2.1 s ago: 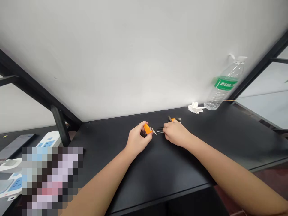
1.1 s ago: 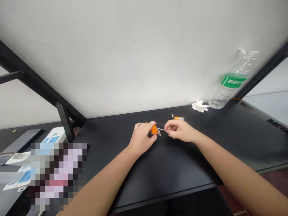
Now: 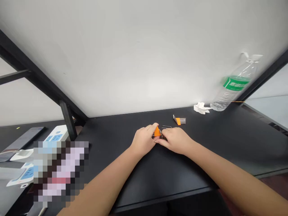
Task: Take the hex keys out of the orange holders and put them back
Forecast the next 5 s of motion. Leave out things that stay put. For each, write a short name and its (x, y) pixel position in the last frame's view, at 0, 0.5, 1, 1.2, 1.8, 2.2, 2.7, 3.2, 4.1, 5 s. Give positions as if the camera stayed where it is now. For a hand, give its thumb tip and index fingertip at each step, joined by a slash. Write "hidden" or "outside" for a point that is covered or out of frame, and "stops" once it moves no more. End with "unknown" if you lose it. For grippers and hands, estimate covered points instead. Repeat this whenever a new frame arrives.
left hand: (156, 135)/(158, 126) (154, 132)/(155, 122) (154, 133)/(156, 125) (155, 133)/(157, 125) (155, 134)/(159, 126) (157, 135)/(161, 127) (156, 135)/(160, 127) (156, 135)/(160, 127) (157, 134)/(160, 126) (160, 138)/(162, 134)
right hand: (156, 140)/(166, 141) (173, 133)/(172, 133) (171, 136)/(171, 136) (170, 135)/(169, 135) (169, 135)/(168, 133) (164, 127)/(168, 128) (168, 128)/(167, 129) (173, 134)/(174, 134) (170, 135)/(169, 133) (162, 129)/(168, 129)

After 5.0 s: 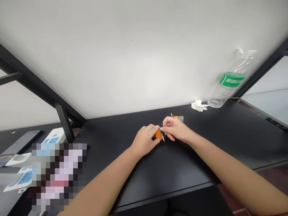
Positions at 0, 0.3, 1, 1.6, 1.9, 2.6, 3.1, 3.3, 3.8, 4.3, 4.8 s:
orange hex key holder: (158, 134) (157, 135) (154, 130) (155, 129) (155, 130) (156, 130) (157, 131) (157, 131) (159, 133) (149, 126) (149, 123)
orange hex key holder: (176, 118) (176, 118) (176, 118) (176, 118) (176, 118) (176, 118) (176, 118) (176, 118) (176, 118) (176, 118) (164, 142)
left hand: (158, 137)/(160, 132) (158, 135)/(158, 135) (154, 133)/(155, 123) (153, 133)/(155, 127) (154, 134)/(155, 128) (155, 134)/(157, 127) (156, 134)/(159, 127) (156, 134)/(158, 127) (158, 136)/(160, 129) (150, 130)/(150, 121) (158, 136)/(152, 138)
right hand: (159, 128)/(165, 127) (158, 131)/(157, 132) (170, 128)/(168, 128) (170, 134)/(170, 134) (168, 132)/(170, 132) (166, 132)/(166, 132) (162, 125)/(164, 127) (162, 122)/(161, 126) (158, 126)/(162, 129) (179, 121)/(173, 112) (169, 134)/(168, 131)

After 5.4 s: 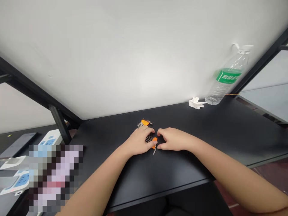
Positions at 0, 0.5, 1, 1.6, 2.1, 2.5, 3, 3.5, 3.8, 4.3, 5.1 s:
orange hex key holder: (154, 142) (152, 145) (153, 135) (151, 136) (152, 134) (151, 134) (151, 133) (151, 133) (151, 132) stops
largest silver hex key: (154, 151) (154, 154) (156, 140) (155, 140) (157, 134) (158, 138) (159, 146) stops
large silver hex key: hidden hidden hidden hidden hidden (155, 134) (164, 130) (159, 140) (159, 141) (160, 144) (160, 144)
medium silver hex key: hidden hidden hidden hidden hidden hidden hidden hidden (155, 131) (164, 131) (160, 142)
left hand: (155, 141)/(155, 135) (153, 153)/(153, 142) (154, 139)/(156, 134) (152, 140)/(155, 130) (153, 138)/(154, 129) (152, 137)/(154, 129) (151, 137)/(152, 128) (151, 137)/(153, 127) (151, 136)/(153, 131) (152, 136)/(152, 130) (152, 135)/(155, 128)
right hand: (159, 147)/(159, 138) (160, 144)/(160, 138) (158, 140)/(160, 137) (159, 139)/(160, 135) (161, 132)/(162, 132) (158, 133)/(158, 135) (172, 127)/(167, 125) (165, 137)/(164, 137) (158, 132)/(157, 132) (166, 135)/(165, 129) (157, 132)/(158, 133)

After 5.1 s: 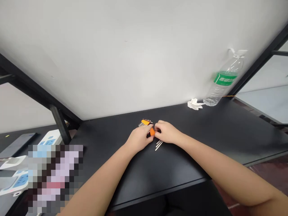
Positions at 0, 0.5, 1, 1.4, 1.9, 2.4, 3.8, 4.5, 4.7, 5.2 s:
medium silver hex key: (155, 130) (156, 128) (160, 130) (159, 141) (160, 141) (160, 141) (160, 141) hidden hidden hidden
small silver hex key: hidden hidden hidden hidden (155, 128) (159, 129) (160, 140) hidden hidden hidden
small silver hex key: hidden hidden hidden hidden hidden hidden (163, 129) (161, 141) stops
right hand: (157, 132)/(158, 134) (160, 129)/(157, 124) (165, 131)/(162, 132) (166, 142)/(165, 141) (157, 132)/(154, 133) (165, 128)/(166, 129) (171, 132)/(169, 133) (167, 144)/(167, 143) (161, 134)/(161, 133) (160, 133)/(155, 131)

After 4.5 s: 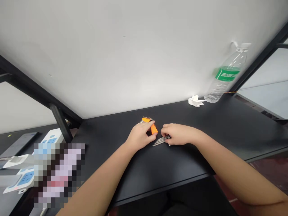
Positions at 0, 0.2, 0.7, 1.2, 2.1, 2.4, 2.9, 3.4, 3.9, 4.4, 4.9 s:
orange hex key holder: (154, 130) (155, 130) (156, 130) (154, 129) (157, 131) (157, 132) (154, 131) (155, 131) (151, 125) (148, 122) (148, 122)
largest silver hex key: (159, 143) (159, 143) (159, 143) (159, 143) (159, 143) (159, 143) (159, 143) (159, 143) (161, 130) (159, 133) (157, 124)
large silver hex key: (161, 141) (161, 141) (161, 141) (161, 141) (161, 141) (161, 141) (161, 141) (161, 141) (161, 128) stops
medium silver hex key: (161, 139) (161, 139) (161, 139) (161, 139) (161, 139) (161, 139) (161, 139) (162, 133) (162, 127) hidden hidden
thin silver hex key: hidden hidden (159, 126) (163, 129) hidden hidden (164, 138) hidden hidden hidden hidden
tiny silver hex key: hidden hidden hidden hidden (158, 125) (157, 126) (163, 128) (162, 138) hidden hidden hidden
left hand: (154, 133)/(156, 122) (157, 134)/(157, 122) (157, 134)/(158, 123) (155, 133)/(156, 122) (159, 135)/(159, 124) (158, 136)/(158, 126) (157, 135)/(156, 125) (157, 135)/(156, 125) (151, 129)/(153, 119) (150, 125)/(150, 115) (152, 127)/(150, 116)
right hand: (168, 141)/(168, 140) (163, 131)/(162, 131) (161, 130)/(156, 128) (170, 129)/(168, 129) (160, 128)/(159, 126) (160, 129)/(158, 127) (170, 128)/(168, 128) (169, 144)/(170, 141) (168, 129)/(166, 126) (167, 130)/(166, 132) (166, 122)/(163, 125)

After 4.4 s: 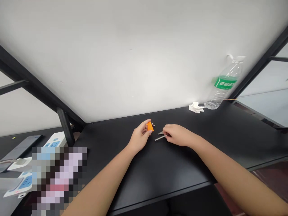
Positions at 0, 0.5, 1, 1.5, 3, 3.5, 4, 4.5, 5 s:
orange hex key holder: (150, 127) (150, 127) (155, 130) (153, 132) (153, 130) (152, 130) (153, 130) (153, 130) (156, 134)
largest silver hex key: (161, 138) (159, 129) (158, 134) (156, 137) hidden hidden hidden hidden hidden
left hand: (152, 130)/(152, 120) (154, 131)/(152, 121) (158, 135)/(156, 124) (154, 138)/(157, 126) (155, 135)/(156, 126) (155, 135)/(155, 125) (156, 135)/(155, 125) (156, 135)/(155, 125) (156, 137)/(159, 132)
right hand: (168, 135)/(167, 137) (167, 127)/(164, 130) (159, 136)/(158, 134) (160, 136)/(157, 134) (166, 130)/(164, 133) (167, 130)/(164, 134) (166, 130)/(163, 135) (166, 129)/(163, 134) (164, 138)/(160, 134)

